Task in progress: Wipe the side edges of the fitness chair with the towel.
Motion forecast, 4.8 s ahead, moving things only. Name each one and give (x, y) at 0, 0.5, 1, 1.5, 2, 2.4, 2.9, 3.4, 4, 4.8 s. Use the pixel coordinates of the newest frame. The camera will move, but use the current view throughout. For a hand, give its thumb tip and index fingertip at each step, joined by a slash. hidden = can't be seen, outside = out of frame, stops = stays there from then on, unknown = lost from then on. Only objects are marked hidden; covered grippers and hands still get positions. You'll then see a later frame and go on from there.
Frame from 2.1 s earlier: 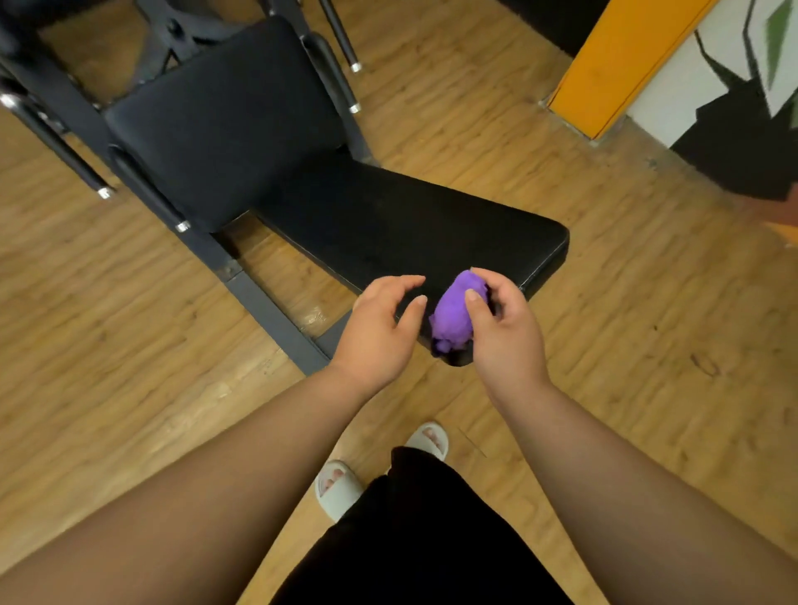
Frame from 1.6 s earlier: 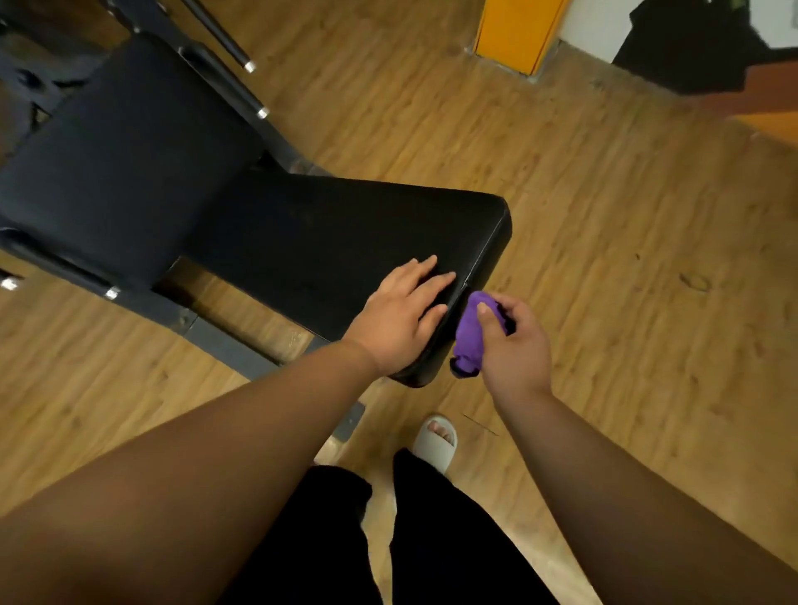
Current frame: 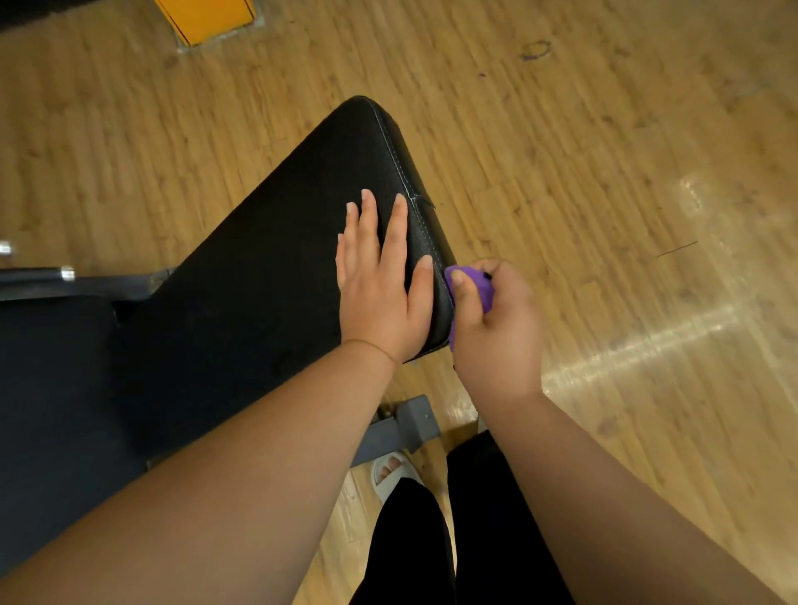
purple towel: (469, 289) (487, 286) (480, 286) (488, 295) (493, 304) (486, 291) (472, 278) (480, 269) (460, 250) (441, 217)
right hand: (459, 270)/(456, 280) (480, 265)/(475, 279) (468, 266)/(468, 279) (486, 275)/(482, 282) (493, 286)/(486, 298) (478, 273)/(471, 282) (460, 261)/(457, 273) (465, 254)/(464, 267) (435, 241)/(438, 244) (419, 204)/(425, 212)

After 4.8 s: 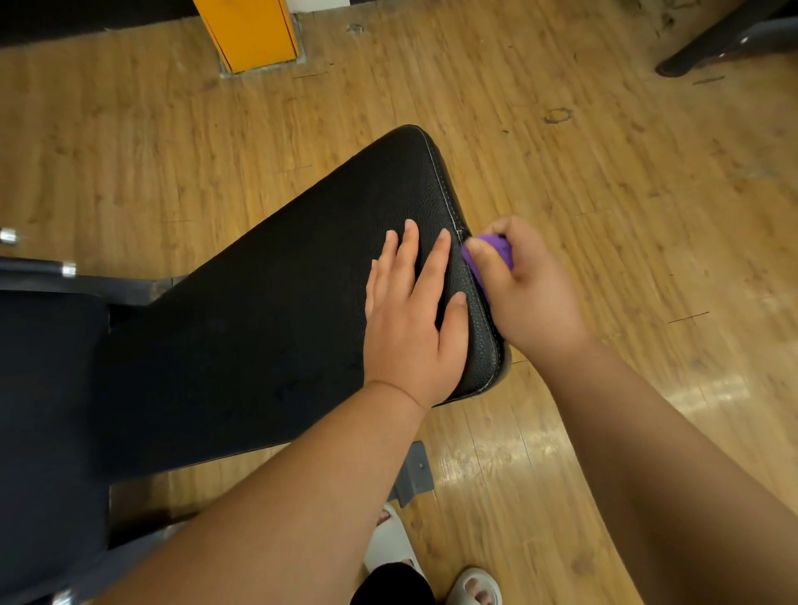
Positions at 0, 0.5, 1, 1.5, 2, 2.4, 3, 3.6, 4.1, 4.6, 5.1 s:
purple towel: (490, 253) (486, 234) (495, 249) (504, 277) (491, 278) (489, 272) (484, 220) (465, 191) (464, 176) (475, 205) (473, 200)
left hand: (454, 289)/(442, 227) (463, 289)/(445, 221) (463, 246)/(431, 189) (457, 249)/(433, 193) (454, 250)/(431, 194) (458, 247)/(431, 194) (456, 247)/(428, 190) (427, 196)/(414, 148) stops
right hand: (468, 237)/(473, 247) (468, 213)/(475, 230) (481, 228)/(487, 244) (489, 255)/(495, 270) (488, 246)/(482, 266) (483, 240)/(474, 259) (470, 196)/(477, 214) (447, 174)/(458, 184) (450, 157)/(454, 171) (461, 187)/(464, 199) (456, 181)/(459, 196)

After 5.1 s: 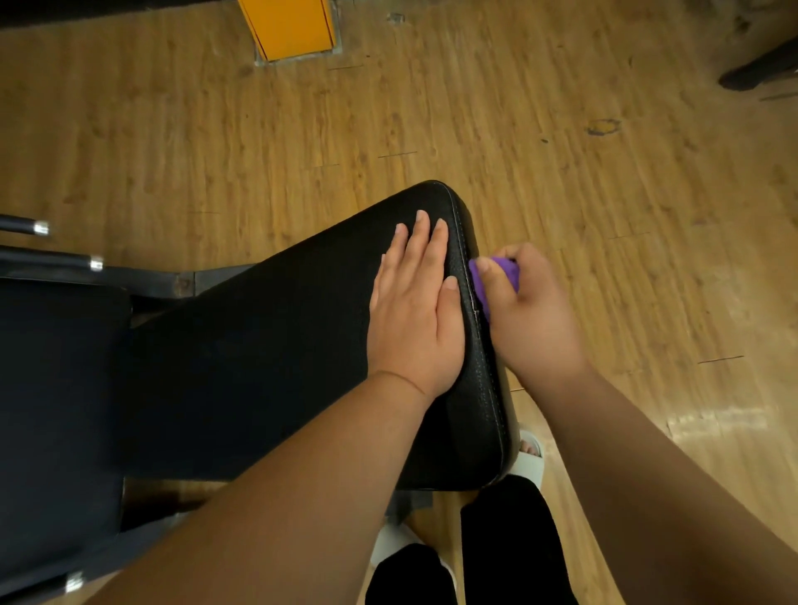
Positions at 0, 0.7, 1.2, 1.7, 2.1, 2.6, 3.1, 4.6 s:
purple towel: (496, 277) (486, 222) (493, 239) (496, 269) (501, 298) (500, 285) (486, 216) (441, 167)
left hand: (445, 274)/(438, 214) (454, 270)/(432, 211) (450, 226)/(415, 178) (448, 225)/(415, 181) (445, 229)/(414, 182) (443, 225)/(414, 179) (434, 226)/(408, 180) (415, 191)/(372, 178)
right hand: (480, 254)/(482, 271) (468, 205)/(474, 218) (470, 222)/(481, 232) (495, 238)/(487, 258) (503, 268)/(496, 293) (500, 259)/(495, 284) (468, 199)/(474, 213) (419, 155)/(430, 165)

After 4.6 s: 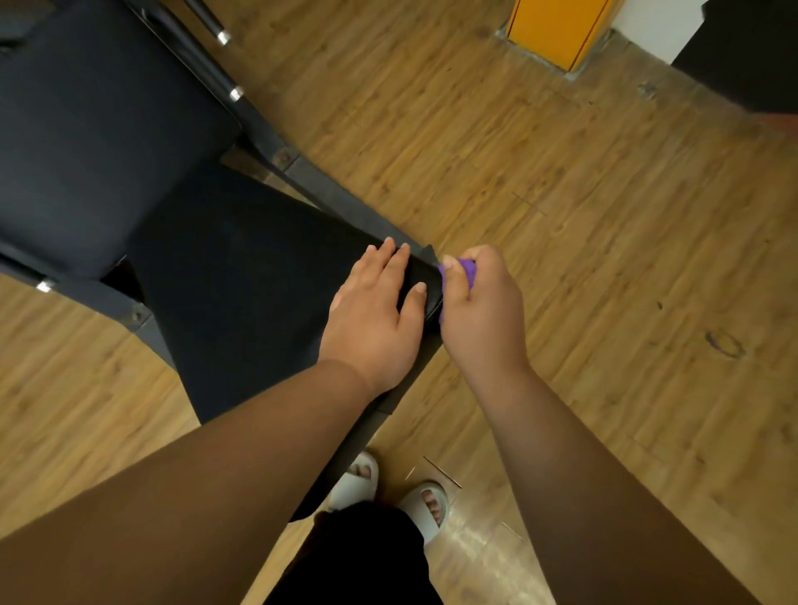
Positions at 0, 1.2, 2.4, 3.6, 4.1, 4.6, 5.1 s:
purple towel: (460, 277) (461, 284) (446, 268) (457, 299) (442, 283) (427, 260) (402, 237)
left hand: (419, 277)/(407, 234) (418, 276)/(403, 232) (397, 257)/(369, 230) (397, 259)/(370, 231) (397, 259)/(372, 231) (403, 256)/(367, 229) (386, 247)/(349, 229)
right hand: (452, 253)/(454, 268) (452, 259)/(452, 276) (418, 244)/(422, 255) (427, 251)/(430, 272) (413, 245)/(410, 262) (406, 232)/(403, 246) (386, 224)/(391, 237)

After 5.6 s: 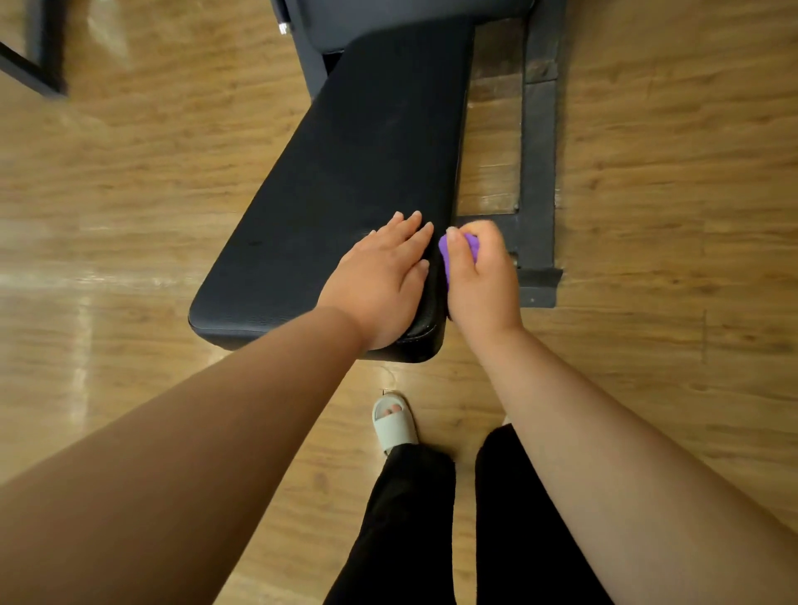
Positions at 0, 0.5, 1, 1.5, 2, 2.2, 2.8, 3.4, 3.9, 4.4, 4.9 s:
purple towel: (456, 250) (454, 278) (455, 297) (456, 281) (461, 261) (467, 266) (463, 223) (465, 228) (466, 206) (471, 219) (469, 239)
left hand: (424, 252)/(429, 212) (421, 252)/(428, 213) (420, 251)/(427, 213) (420, 251)/(427, 213) (421, 251)/(428, 213) (421, 251)/(427, 211) (430, 248)/(428, 205) (435, 225)/(438, 185) (432, 224)/(437, 185) (434, 225)/(440, 183) (448, 219)/(447, 177)
right hand: (449, 228)/(447, 240) (446, 257)/(446, 267) (461, 260)/(449, 278) (461, 254)/(443, 268) (460, 230)/(454, 240) (454, 257)/(455, 250) (451, 212)/(451, 212) (450, 220)/(448, 220) (456, 197)/(452, 197) (459, 206)/(454, 208) (458, 224)/(453, 225)

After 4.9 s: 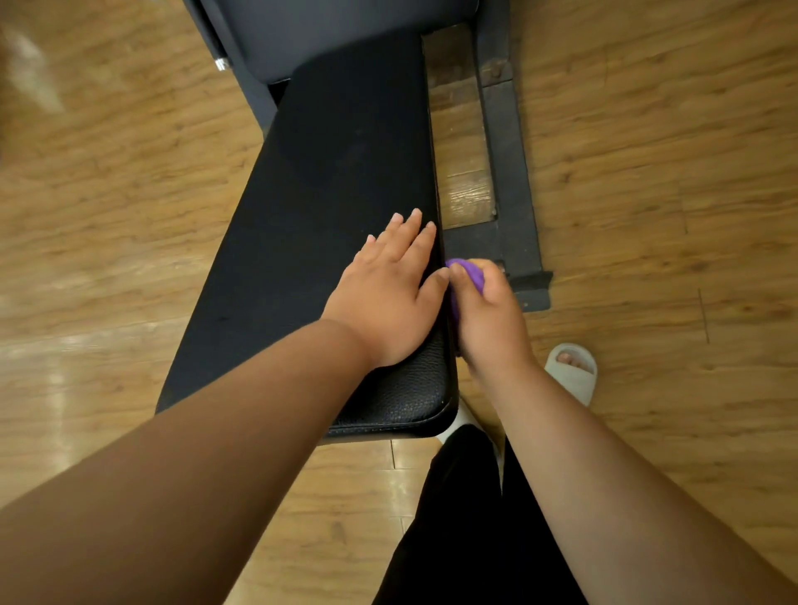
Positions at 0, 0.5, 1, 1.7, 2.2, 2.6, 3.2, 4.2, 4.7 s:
purple towel: (466, 276) (466, 278) (464, 264) (461, 251) (450, 205) (450, 204) (452, 211) (455, 219) (455, 207)
left hand: (442, 263)/(432, 212) (436, 258)/(432, 212) (435, 259)/(431, 213) (426, 258)/(429, 212) (419, 228)/(415, 189) (415, 228)/(415, 188) (419, 227)/(415, 188) (421, 225)/(412, 184) (421, 212)/(412, 176)
right hand: (452, 262)/(446, 263) (456, 257)/(448, 262) (454, 247)/(445, 250) (448, 235)/(447, 237) (436, 197)/(436, 204) (435, 198)/(434, 201) (438, 200)/(438, 202) (442, 205)/(440, 207) (439, 193)/(435, 197)

